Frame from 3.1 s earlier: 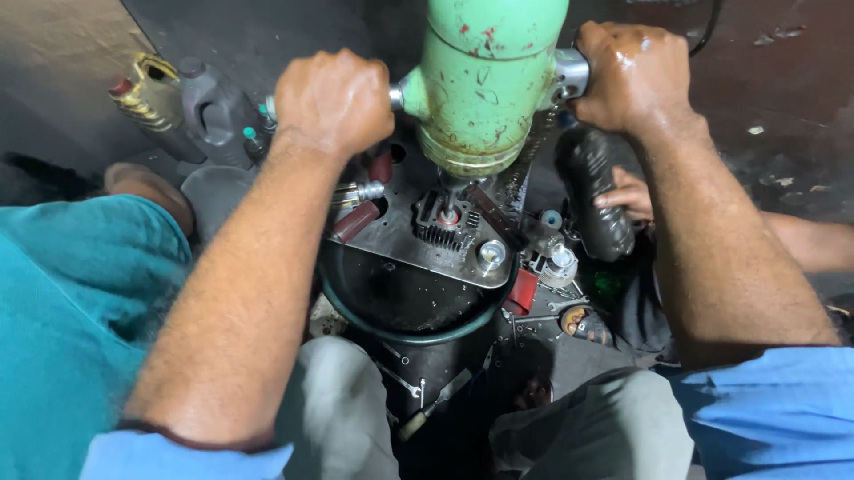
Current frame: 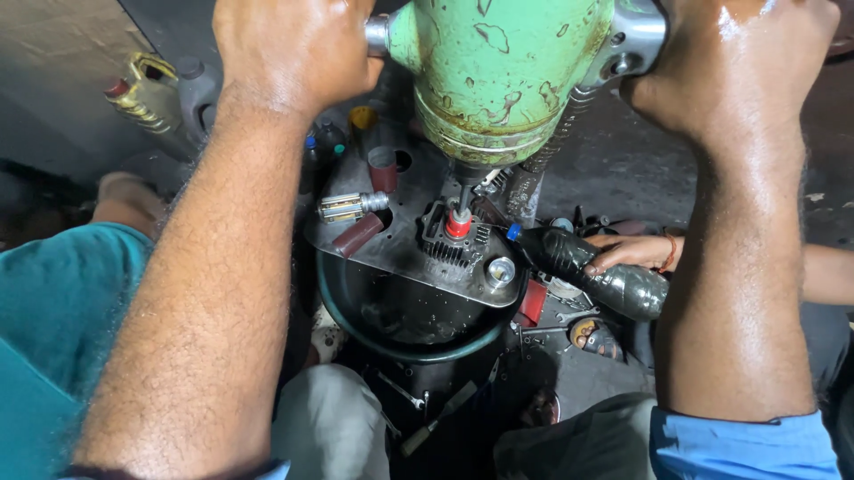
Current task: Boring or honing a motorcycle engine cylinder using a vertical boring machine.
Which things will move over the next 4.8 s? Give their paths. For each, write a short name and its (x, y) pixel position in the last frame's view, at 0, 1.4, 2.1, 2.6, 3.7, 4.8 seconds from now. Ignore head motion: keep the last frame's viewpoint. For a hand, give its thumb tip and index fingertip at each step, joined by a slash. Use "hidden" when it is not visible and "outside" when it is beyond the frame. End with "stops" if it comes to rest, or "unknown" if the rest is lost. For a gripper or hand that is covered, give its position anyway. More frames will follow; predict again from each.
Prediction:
green two-handled drill: (504, 64) (510, 70) (498, 52) (509, 28) (505, 17) (506, 69)
left hand: (363, 45)/(353, 9) (392, 71)/(393, 55) (379, 104)/(362, 74) (374, 81)/(361, 54) (378, 31)/(356, 30) (386, 104)/(376, 94)
right hand: (680, 69)/(669, 12) (650, 72)/(654, 29) (620, 90)/(628, 46) (634, 71)/(642, 22) (638, 72)/(659, 34) (612, 90)/(620, 68)

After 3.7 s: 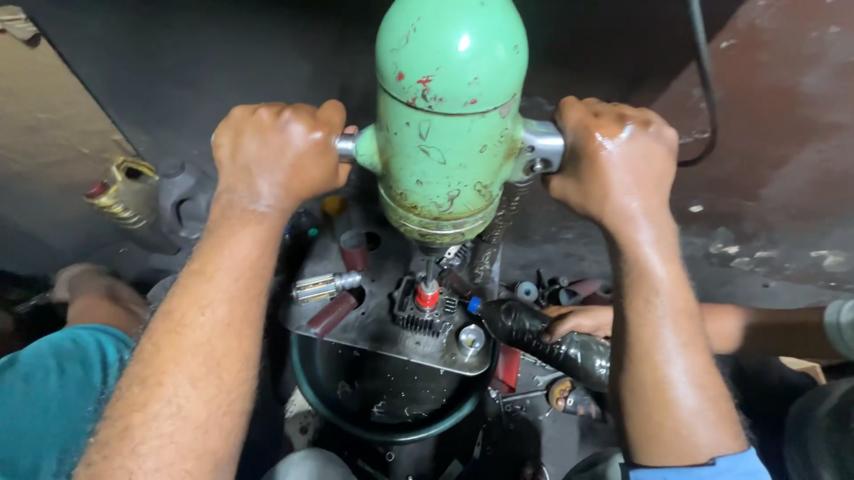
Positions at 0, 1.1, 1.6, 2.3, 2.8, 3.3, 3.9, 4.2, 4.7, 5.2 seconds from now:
green two-handled drill: (447, 123) (455, 158) (462, 147) (458, 121) (455, 126) (454, 140) (441, 158) (446, 166) (455, 147) (456, 123)
red-topped honing tool: (427, 296) (432, 298) (432, 302) (428, 290) (421, 287) (419, 297) (421, 302) (421, 300) (425, 288) (425, 274)
left hand: (341, 136)/(321, 137) (351, 193)/(342, 185) (348, 203)/(347, 197) (330, 165)/(330, 158) (325, 140)/(325, 126) (343, 152)/(332, 130) (343, 178)/(329, 166) (345, 191)/(337, 185) (349, 190)/(348, 186) (341, 152)/(340, 147)
right hand: (563, 159)/(573, 132) (548, 169)/(551, 152) (556, 158)/(555, 135) (565, 137)/(562, 101) (572, 149)/(572, 107) (561, 166)/(576, 151) (546, 185)/(556, 173) (535, 181)/(541, 168) (544, 164)/(542, 131) (558, 133)/(554, 97)

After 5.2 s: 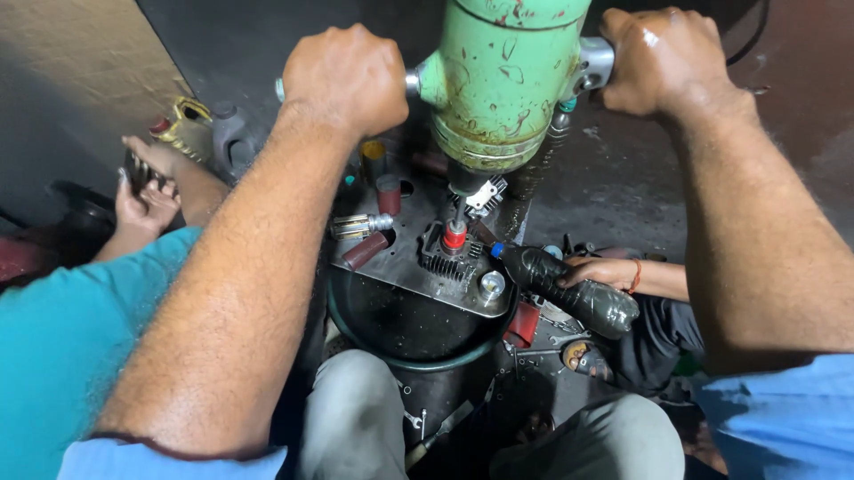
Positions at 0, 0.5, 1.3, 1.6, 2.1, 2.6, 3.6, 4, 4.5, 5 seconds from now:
green two-handled drill: (504, 69) (511, 69) (501, 98) (493, 110) (506, 116) (522, 79) (488, 79) (481, 103) (484, 130) (500, 97)
red-topped honing tool: (454, 237) (452, 234) (448, 255) (447, 261) (452, 262) (455, 249) (452, 245) (453, 253) (455, 261) (451, 255)
left hand: (374, 92)/(373, 88) (374, 67)/(377, 40) (379, 106)/(370, 80) (372, 124)/(365, 107) (387, 158)/(382, 152) (379, 110)/(380, 105) (374, 94)/(359, 76) (384, 101)/(357, 99) (385, 153)/(375, 148) (379, 142)/(378, 138)
right hand: (617, 90)/(617, 47) (630, 83)/(651, 37) (631, 133)/(643, 118) (607, 143)/(619, 131) (597, 136)/(604, 104) (630, 104)/(637, 59) (607, 132)/(625, 100) (598, 148)/(612, 131) (575, 149)/(582, 126) (594, 119)/(597, 85)

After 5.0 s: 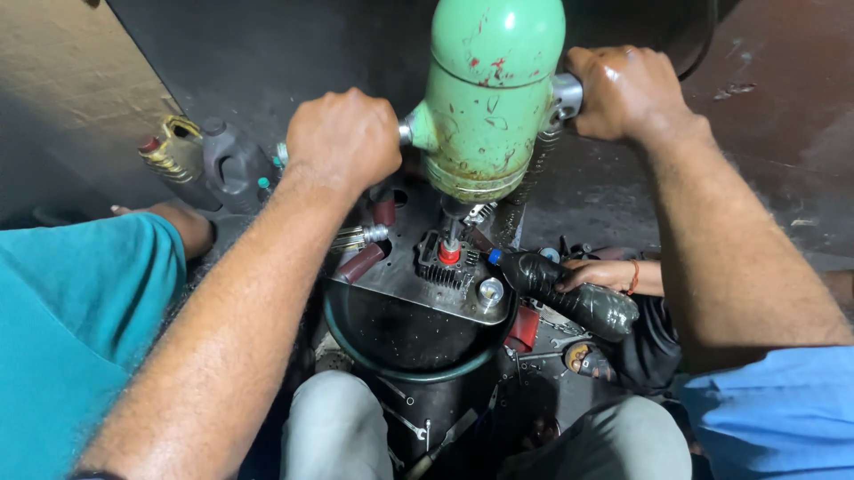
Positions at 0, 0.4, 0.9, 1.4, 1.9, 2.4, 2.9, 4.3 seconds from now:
green two-handled drill: (490, 96) (496, 74) (502, 77) (491, 86) (485, 99) (484, 121) (495, 99) (468, 93)
red-topped honing tool: (448, 253) (451, 243) (451, 235) (450, 238) (445, 251) (450, 262) (450, 260) (453, 251)
left hand: (373, 144)/(372, 140) (362, 108)/(361, 103) (363, 87)/(360, 72) (371, 98)/(356, 78) (367, 114)/(358, 107) (374, 154)/(367, 146) (378, 149)/(376, 146) (372, 97)/(346, 104)
right hand: (584, 114)/(585, 81) (605, 91)/(603, 39) (609, 81)/(607, 24) (604, 90)/(622, 62) (597, 116)/(607, 101) (580, 135)/(585, 119) (588, 112)/(586, 75) (590, 135)/(603, 111)

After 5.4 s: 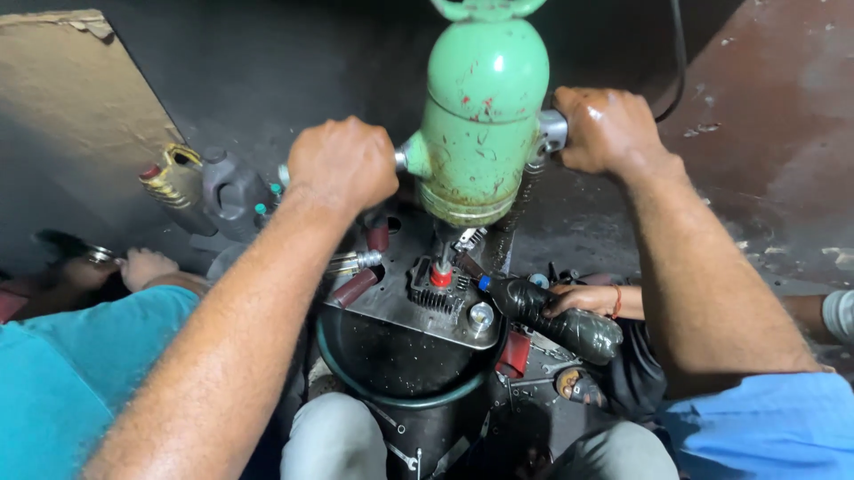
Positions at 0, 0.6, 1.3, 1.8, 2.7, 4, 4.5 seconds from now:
green two-handled drill: (480, 123) (465, 100) (450, 132) (466, 155) (462, 117) (450, 126) (467, 125)
red-topped honing tool: (440, 276) (436, 257) (433, 267) (434, 272) (434, 257) (433, 259) (442, 261)
left hand: (372, 168)/(369, 165) (350, 121)/(346, 104) (368, 150)/(350, 142) (380, 188)/(378, 187) (354, 149)/(357, 138) (357, 120)/(363, 106) (387, 124)/(389, 107)
right hand: (573, 150)/(572, 118) (576, 134)/(592, 109) (558, 173)/(566, 161) (546, 163)/(545, 137) (568, 126)/(572, 101) (521, 188)/(569, 148) (540, 187)/(589, 83)

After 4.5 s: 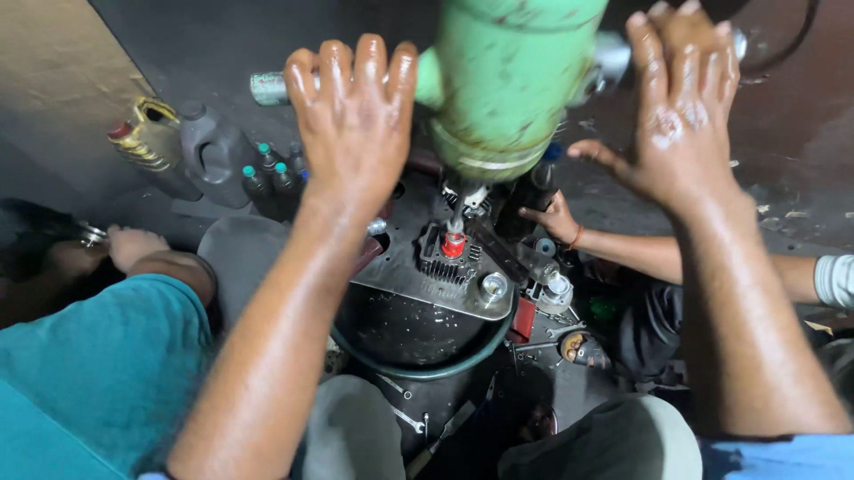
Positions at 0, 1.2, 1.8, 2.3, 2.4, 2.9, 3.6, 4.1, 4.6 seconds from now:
green two-handled drill: (510, 73) (514, 45) stops
red-topped honing tool: (452, 245) (472, 272) (403, 239) (398, 252) (404, 254) (405, 260) (406, 270) stops
dark oil bottle with blue cap: (534, 193) (534, 193) (534, 193) (558, 221) (581, 242) (744, 405) (716, 389) (691, 360) (679, 403)
left hand: (388, 80)/(389, 59) (474, 283)/(463, 246) (401, 256)/(392, 251) (397, 268)/(383, 261) (408, 258)/(392, 255) (427, 251)/(426, 244) (433, 275)/(431, 269) (433, 281)/(430, 284) (454, 319)/(418, 276)
right hand: (568, 158)/(641, 27) (478, 246)/(465, 228) (537, 241)/(570, 226) (507, 220)/(563, 198) (513, 238)/(567, 208) (540, 293)/(579, 232) (557, 310)/(552, 293) (543, 315)/(540, 293) (538, 326)/(534, 298)

